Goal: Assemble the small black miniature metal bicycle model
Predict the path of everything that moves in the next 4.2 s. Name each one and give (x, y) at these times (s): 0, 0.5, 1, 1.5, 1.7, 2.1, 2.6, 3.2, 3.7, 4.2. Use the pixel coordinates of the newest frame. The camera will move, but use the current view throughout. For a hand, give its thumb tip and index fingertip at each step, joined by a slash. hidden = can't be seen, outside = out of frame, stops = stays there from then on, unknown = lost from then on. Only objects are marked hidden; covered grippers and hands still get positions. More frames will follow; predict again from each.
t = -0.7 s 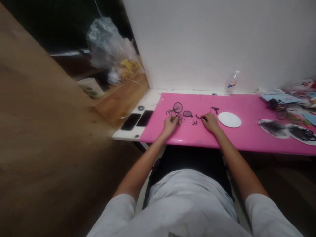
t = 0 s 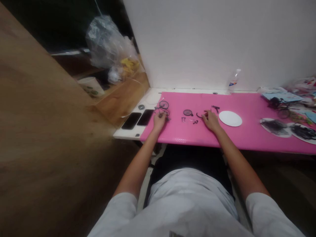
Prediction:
black miniature bicycle model: (162, 111) (163, 111) (164, 110) (170, 108) (176, 108) (185, 111) (188, 112) (189, 113) (185, 112) (185, 112)
left hand: (167, 112)/(166, 113) (167, 113)/(167, 114) (168, 114)/(168, 114) (172, 114)/(172, 113) (177, 115)/(178, 113) (186, 118)/(187, 116) (188, 119)/(189, 118) (190, 120)/(191, 118) (190, 119)/(189, 118) (189, 117)/(188, 117)
right hand: (202, 115)/(203, 112) (213, 115)/(210, 113) (210, 121)/(208, 121) (203, 119)/(207, 119) (196, 120)/(199, 119) (188, 120)/(189, 118) (188, 120)/(190, 119) (188, 119)/(192, 122) (189, 119)/(189, 116) (189, 118)/(188, 116)

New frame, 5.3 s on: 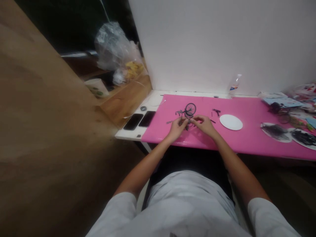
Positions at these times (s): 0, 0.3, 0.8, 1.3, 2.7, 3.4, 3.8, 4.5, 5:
black miniature bicycle model: (187, 115) (187, 115) (187, 115) (187, 115) (188, 115) (188, 116) (187, 116) (188, 116) (204, 104)
left hand: (189, 120)/(188, 121) (189, 120)/(189, 120) (189, 120)/(188, 121) (190, 120)/(188, 121) (190, 121)/(190, 122) (191, 122)/(189, 119) (191, 123)/(189, 120) (190, 124)/(190, 120) (182, 121)/(184, 118)
right hand: (190, 119)/(189, 120) (190, 121)/(189, 121) (189, 121)/(190, 120) (190, 123)/(190, 122) (189, 123)/(191, 122) (188, 122)/(190, 121) (188, 123)/(190, 121) (189, 123)/(191, 121) (204, 110)/(207, 109)

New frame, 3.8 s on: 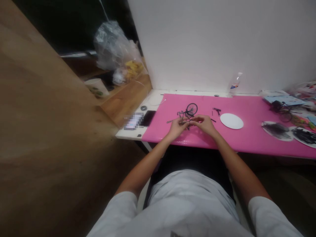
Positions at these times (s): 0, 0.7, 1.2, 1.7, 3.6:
black miniature bicycle model: (188, 115) (189, 115) (204, 103) (222, 97) (219, 99)
left hand: (191, 122)/(189, 119) (191, 123)/(190, 119) (183, 120)/(184, 117) (170, 116)/(171, 114) (193, 117)/(195, 117)
right hand: (189, 122)/(190, 120) (190, 122)/(191, 120) (205, 109)/(207, 108) (218, 103)/(222, 102) (217, 105)/(220, 104)

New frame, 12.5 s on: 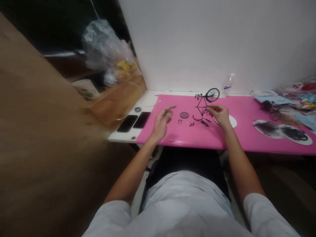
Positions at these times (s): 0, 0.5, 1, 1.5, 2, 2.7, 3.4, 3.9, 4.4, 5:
black miniature bicycle model: (204, 102) (202, 102) (194, 107) (189, 108) (187, 109) (187, 109) (186, 110) (185, 111) (183, 111) (182, 112)
left hand: (171, 112)/(175, 107) (175, 113)/(178, 113) (176, 112)/(177, 116) (179, 114)/(180, 116) (179, 114)/(182, 117) (180, 115)/(182, 118) (181, 117)/(186, 117) (180, 117)/(186, 119) (180, 118)/(181, 114) (180, 118)/(180, 115)
right hand: (206, 108)/(208, 107) (203, 109)/(206, 108) (196, 113)/(199, 111) (192, 116)/(195, 113) (190, 117)/(193, 114) (190, 116)/(193, 114) (189, 117)/(192, 115) (188, 119)/(190, 117) (185, 119)/(188, 117) (184, 120)/(186, 117)

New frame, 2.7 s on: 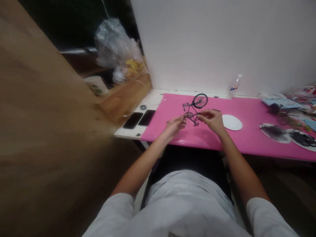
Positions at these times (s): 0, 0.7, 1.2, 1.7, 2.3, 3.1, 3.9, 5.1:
black miniature bicycle model: (193, 109) (191, 110) (190, 111) (188, 111) (187, 111) (187, 113) stops
right hand: (195, 116)/(198, 114) (195, 117)/(197, 115) (193, 118)/(195, 116) (190, 119)/(193, 117) (189, 119)/(191, 117) (187, 121)/(191, 120) (185, 123)/(190, 121) (185, 123)/(189, 121)

